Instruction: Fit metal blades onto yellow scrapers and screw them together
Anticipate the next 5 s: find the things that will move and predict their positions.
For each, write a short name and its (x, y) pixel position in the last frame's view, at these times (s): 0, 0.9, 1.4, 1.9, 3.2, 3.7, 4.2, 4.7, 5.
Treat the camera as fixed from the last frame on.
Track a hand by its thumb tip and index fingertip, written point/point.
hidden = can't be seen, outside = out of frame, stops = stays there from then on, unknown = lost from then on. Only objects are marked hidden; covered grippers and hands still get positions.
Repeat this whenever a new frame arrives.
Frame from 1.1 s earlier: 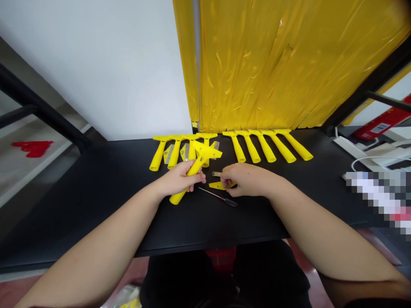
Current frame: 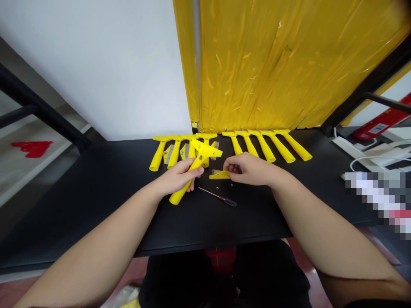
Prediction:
yellow clamp plate: (221, 175) (227, 163) (229, 167) stops
metal scraper blade: (216, 171) (216, 171) (216, 171) (216, 171) (220, 173) (219, 178) (224, 172) (234, 155) (233, 154)
left hand: (205, 170)/(200, 173) (201, 166)/(199, 165) (201, 167)/(199, 166) (202, 167)/(200, 167) (203, 169)/(201, 167) (203, 169)/(200, 167) (200, 164)/(199, 163) (199, 168)/(201, 161) (202, 173)/(207, 167)
right hand: (231, 176)/(225, 175) (231, 164)/(222, 157) (227, 171)/(223, 169) (230, 178)/(225, 178) (228, 176)/(222, 176) (230, 180)/(223, 182) (233, 174)/(228, 176) (229, 156)/(231, 155) (226, 156)/(231, 156)

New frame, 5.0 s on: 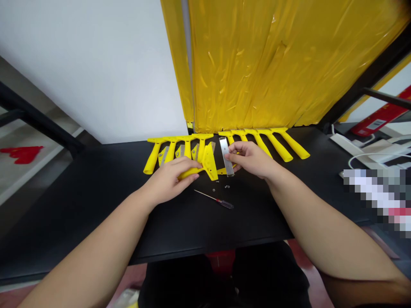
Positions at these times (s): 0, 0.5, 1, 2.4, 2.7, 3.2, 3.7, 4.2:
metal scraper blade: (227, 157) (225, 158) (225, 153) (220, 159) (220, 160) (216, 167) (216, 169) (219, 163)
right hand: (221, 158)/(226, 158) (220, 159)/(226, 157) (222, 161)/(233, 157) (219, 161)/(221, 154) (217, 163)/(221, 158) (212, 170)/(219, 165) (210, 173)/(215, 169) (216, 166)/(219, 160)

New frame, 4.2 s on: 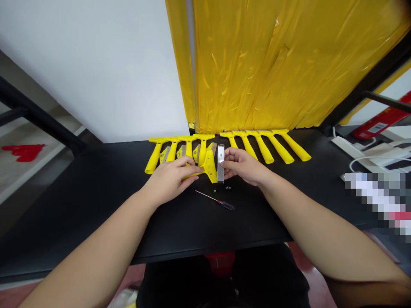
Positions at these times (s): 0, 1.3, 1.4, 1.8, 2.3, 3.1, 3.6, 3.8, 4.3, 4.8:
yellow clamp plate: (225, 172) (225, 172) (225, 172) (225, 172) (225, 172) (225, 172) (225, 172) (227, 170) (231, 161) (215, 172)
metal scraper blade: (221, 163) (218, 164) (217, 165) (218, 168) (222, 170) (220, 168) (217, 167) (216, 166) (216, 167) (221, 172)
right hand: (217, 167)/(221, 161) (215, 169)/(216, 166) (215, 170)/(219, 161) (212, 173)/(214, 168) (212, 176)/(215, 169) (211, 171)/(217, 170) (229, 166)/(223, 163) (232, 173)/(222, 171) (227, 161)/(231, 160) (212, 169)/(222, 160)

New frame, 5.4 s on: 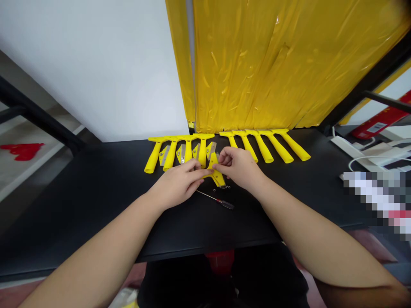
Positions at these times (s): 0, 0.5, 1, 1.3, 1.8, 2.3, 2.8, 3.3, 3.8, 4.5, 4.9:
yellow clamp plate: (216, 171) (216, 169) (216, 169) (217, 170) (217, 170) (217, 171) (218, 172) (215, 173) (215, 174) (217, 178) (218, 179)
metal scraper blade: (221, 170) (221, 168) (221, 168) (222, 169) (223, 170) (223, 170) (223, 172) (221, 173) (221, 174) (222, 179) (224, 180)
left hand: (201, 180)/(212, 173) (201, 178)/(211, 173) (200, 179)/(211, 172) (201, 179)/(212, 173) (201, 180)/(213, 171) (203, 181)/(217, 177) (202, 182)/(217, 178) (201, 182)/(215, 179) (200, 183)/(214, 181) (201, 186)/(216, 184) (202, 187)/(217, 185)
right hand: (214, 168)/(222, 166) (218, 164)/(220, 161) (214, 167)/(221, 160) (213, 171)/(219, 162) (210, 173)/(215, 168) (211, 171)/(217, 168) (211, 166)/(217, 169) (232, 185)/(232, 185) (230, 187)/(226, 185) (219, 166)/(221, 167) (216, 171)/(223, 160)

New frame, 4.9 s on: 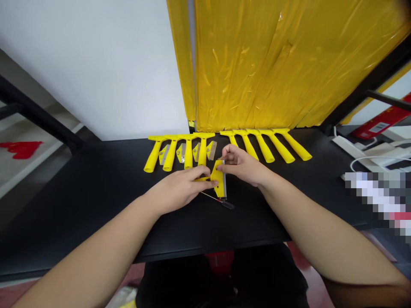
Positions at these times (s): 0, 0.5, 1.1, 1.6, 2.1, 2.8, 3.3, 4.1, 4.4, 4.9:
yellow scraper handle: (201, 180) (202, 181) (190, 164) (189, 164) (189, 163) (195, 168) (195, 167) (181, 171) stops
yellow clamp plate: (218, 179) (220, 180) (206, 160) (205, 159) (205, 159) (211, 162) (212, 162) hidden hidden hidden
metal scraper blade: (225, 180) (226, 180) (212, 158) (211, 158) (210, 157) (217, 157) (217, 158) (196, 134) stops
small metal screw: hidden hidden hidden hidden hidden hidden hidden (217, 179) (225, 167) (229, 147)
left hand: (203, 187)/(218, 185) (204, 187)/(219, 185) (193, 172)/(206, 166) (191, 172)/(205, 166) (191, 171)/(205, 166) (197, 174)/(212, 170) (197, 176)/(215, 171) (191, 162)/(184, 147) (187, 163)/(187, 149) (187, 163)/(188, 147)
right hand: (216, 171)/(224, 160) (215, 171)/(219, 161) (220, 175)/(220, 174) (216, 191)/(212, 191) (220, 182)/(220, 184) (209, 175)/(221, 163) (211, 173)/(218, 163) (219, 178)/(216, 180) (225, 167)/(226, 167) (226, 149)/(230, 149)

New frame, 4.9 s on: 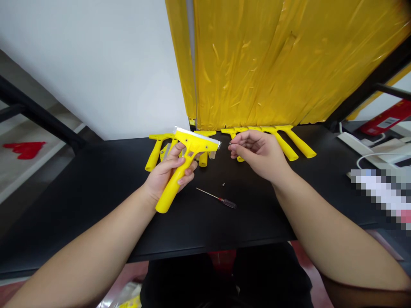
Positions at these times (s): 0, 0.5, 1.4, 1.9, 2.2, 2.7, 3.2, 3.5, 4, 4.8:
yellow scraper handle: (180, 170) (192, 176) (188, 174) (182, 167) (181, 167) (182, 168) stops
metal scraper blade: (198, 135) (207, 142) (205, 141) (191, 133) (191, 134) (194, 135) stops
small screwdriver: (218, 198) (218, 198) (218, 198) (223, 185) (230, 150) (229, 151) (227, 152) (227, 148) stops
small metal screw: (230, 145) (217, 157) (205, 149) (199, 144) stops
left hand: (187, 162)/(188, 146) (202, 171)/(196, 156) (199, 164)/(192, 151) (191, 157)/(181, 147) (190, 157)/(180, 145) (192, 158)/(183, 147) (193, 159)/(185, 149) stops
right hand: (227, 147)/(231, 147) (219, 158)/(219, 159) (218, 169)/(229, 159) (233, 189)/(237, 191) (234, 155)/(239, 156) (230, 156)/(234, 156) (228, 158)/(232, 157) (229, 146)/(233, 157) (229, 145)/(232, 157) (227, 148)/(232, 153)

